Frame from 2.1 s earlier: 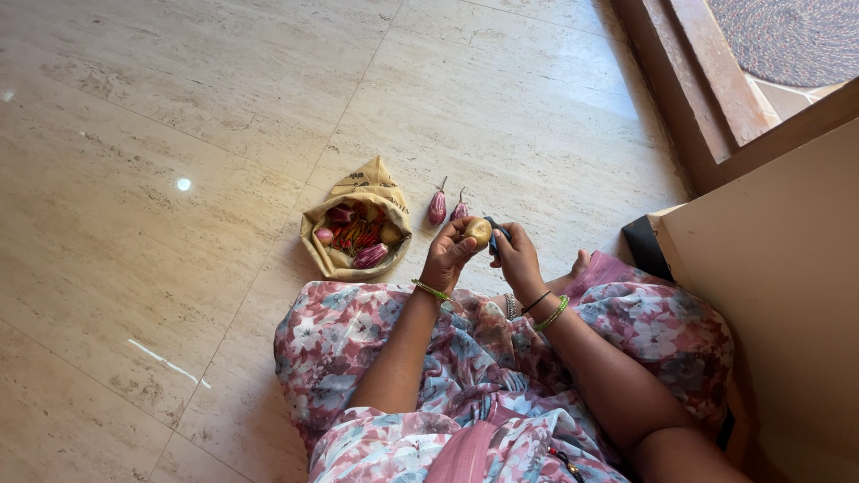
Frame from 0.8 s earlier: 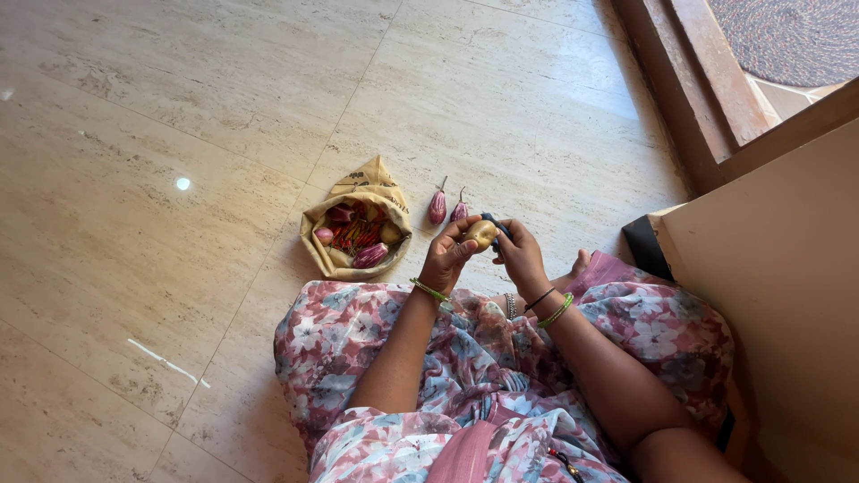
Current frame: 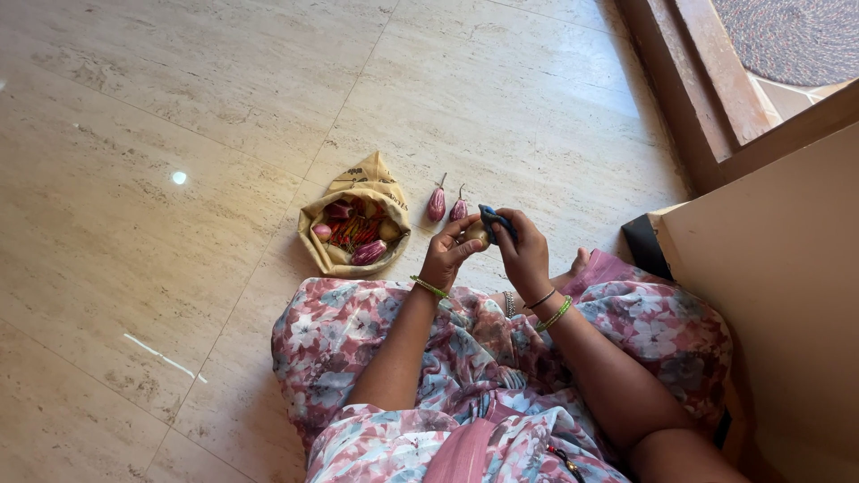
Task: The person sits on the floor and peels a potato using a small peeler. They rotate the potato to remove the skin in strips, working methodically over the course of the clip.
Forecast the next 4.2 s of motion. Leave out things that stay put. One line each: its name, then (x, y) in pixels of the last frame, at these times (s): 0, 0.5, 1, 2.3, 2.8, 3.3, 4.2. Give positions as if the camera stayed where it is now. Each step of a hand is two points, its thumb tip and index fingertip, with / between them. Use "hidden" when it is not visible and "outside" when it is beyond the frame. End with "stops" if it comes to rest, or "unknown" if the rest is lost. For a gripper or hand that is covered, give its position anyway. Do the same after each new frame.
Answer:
right hand: (496, 225)/(498, 213) (499, 221)/(494, 218) (491, 227)/(491, 218) (495, 222)/(495, 220) (485, 238)/(487, 230) (503, 218)/(508, 209) (490, 228)/(490, 214)

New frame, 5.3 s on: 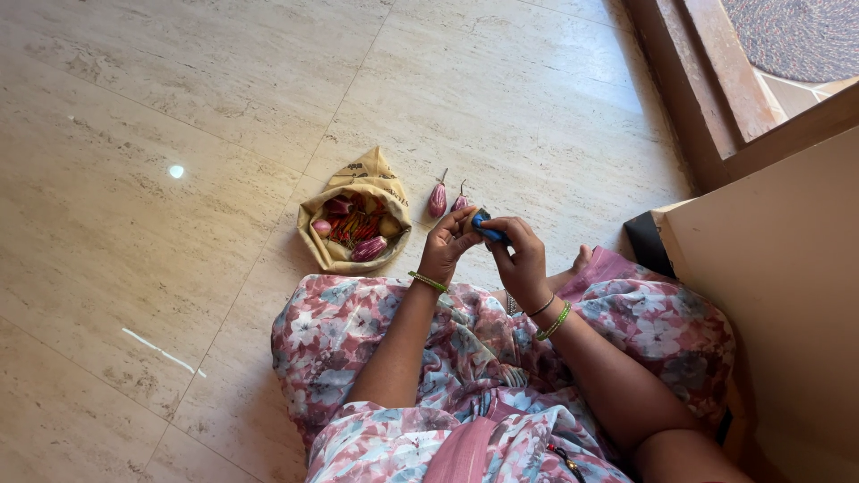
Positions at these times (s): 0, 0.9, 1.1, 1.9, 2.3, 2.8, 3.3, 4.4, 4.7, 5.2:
small blue peeler: (489, 229) (483, 226) (486, 224) (479, 229) (483, 227) (474, 241) (496, 225) (486, 223) (487, 226) (500, 217)
left hand: (477, 235)/(475, 208) (476, 235)/(472, 208) (475, 237)/(472, 211) (461, 226)/(458, 207) (472, 232)/(463, 213) (447, 218)/(457, 212) (452, 218)/(467, 215) (460, 222)/(460, 212) (465, 227)/(460, 211) (476, 235)/(472, 213)
right hand: (489, 238)/(486, 224) (485, 236)/(481, 222) (488, 231)/(484, 217) (477, 240)/(476, 223) (481, 237)/(480, 221) (475, 247)/(472, 235) (497, 229)/(497, 216) (489, 224)/(485, 219) (484, 232)/(483, 224) (494, 221)/(493, 209)

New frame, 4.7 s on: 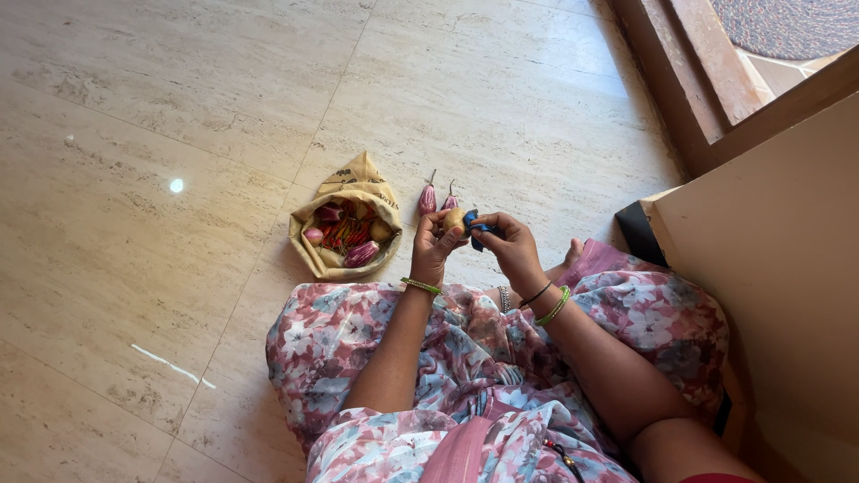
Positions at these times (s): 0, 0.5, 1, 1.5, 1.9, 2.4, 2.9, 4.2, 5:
left hand: (456, 228)/(451, 213) (467, 236)/(463, 215) (458, 229)/(456, 211) (464, 237)/(466, 214) (454, 229)/(455, 211) (460, 235)/(466, 216) (458, 233)/(457, 213) (441, 226)/(448, 216) (421, 216)/(452, 209)
right hand: (475, 232)/(474, 224) (485, 221)/(483, 209) (470, 240)/(468, 228) (489, 222)/(483, 213) (475, 239)/(472, 221) (489, 223)/(483, 210) (472, 238)/(463, 222) (480, 235)/(480, 221) (479, 237)/(476, 228)

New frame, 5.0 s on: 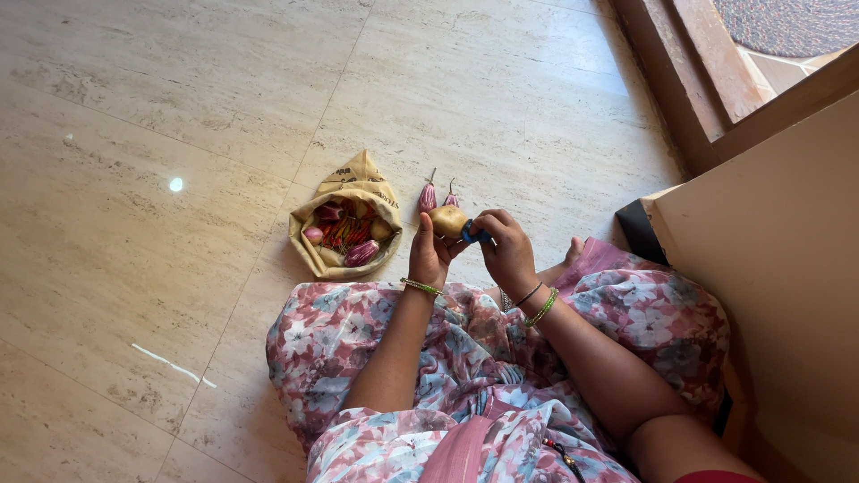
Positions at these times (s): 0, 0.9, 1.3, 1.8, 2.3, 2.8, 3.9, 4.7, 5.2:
yellow-brown potato: (448, 221) (447, 222) (458, 223) (465, 227) (461, 225) (459, 224) (467, 226) (471, 231) (461, 226)
small blue peeler: (474, 233) (472, 238) (486, 220) (489, 216) (479, 219) (473, 220) (487, 217) (483, 219) (471, 228)
left hand: (420, 216)/(451, 209) (417, 214)/(451, 211) (444, 219)/(456, 209) (455, 227)/(462, 210) (454, 224)/(459, 209) (454, 224)/(457, 209) (474, 240)/(463, 210) (483, 252)/(471, 211) (476, 246)/(463, 204)
right hand: (478, 236)/(475, 228) (480, 236)/(471, 232) (485, 225)/(484, 212) (490, 222)/(492, 208) (477, 224)/(476, 215) (476, 230)/(472, 220) (487, 223)/(481, 211) (491, 227)/(479, 213) (478, 238)/(465, 229)

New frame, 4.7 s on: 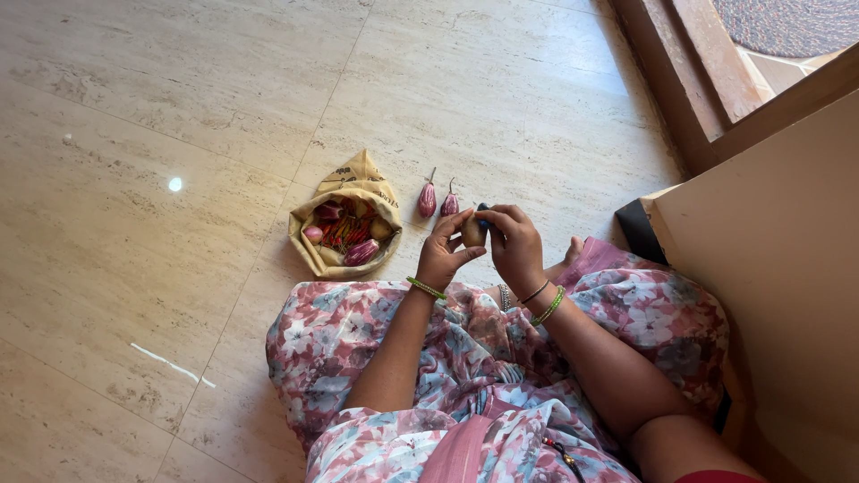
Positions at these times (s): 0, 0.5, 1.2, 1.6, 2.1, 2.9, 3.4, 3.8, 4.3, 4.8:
yellow-brown potato: (472, 231) (463, 225) (470, 225) (455, 220) (462, 231) (451, 225) (470, 241) (469, 242) (469, 242) (467, 231)
small blue peeler: (485, 219) (472, 228) (492, 223) (474, 227) (485, 227) (478, 237) (490, 232) (488, 233) stops
left hand: (484, 251)/(472, 210) (477, 245)/(465, 204) (483, 250)/(465, 203) (468, 236)/(451, 206) (462, 239)/(458, 218) (469, 238)/(447, 215) (489, 256)/(467, 229) (487, 255)/(465, 229) (488, 256)/(465, 229) (477, 246)/(464, 220)
right hand: (492, 226)/(480, 213) (480, 238)/(467, 228) (492, 220)/(483, 211) (478, 238)/(468, 226) (485, 229)/(479, 222) (476, 240)/(471, 231) (490, 238)/(484, 230) stops

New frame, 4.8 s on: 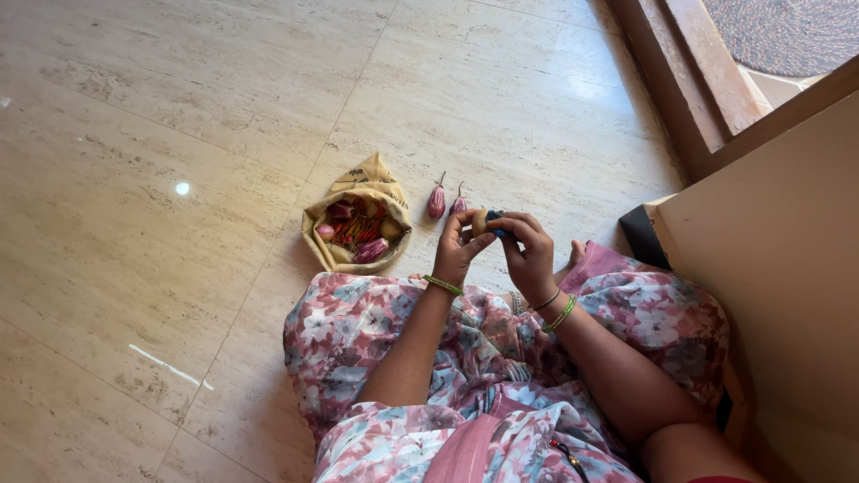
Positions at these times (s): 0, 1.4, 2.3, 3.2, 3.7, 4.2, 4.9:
small blue peeler: (498, 224) (502, 226) (495, 230) (498, 224) (508, 224) (507, 224) (487, 239)
left hand: (491, 237)/(478, 213) (471, 227)/(472, 216) (458, 220)/(462, 217) (463, 221)/(469, 219) (484, 230)/(473, 216) (480, 229)/(476, 213) (471, 223)/(470, 215)
right hand: (501, 232)/(494, 222) (499, 228)/(494, 220) (497, 235)/(493, 224) (497, 232)/(494, 221) (509, 225)/(504, 215) (508, 225)/(501, 216) (486, 245)/(480, 235)

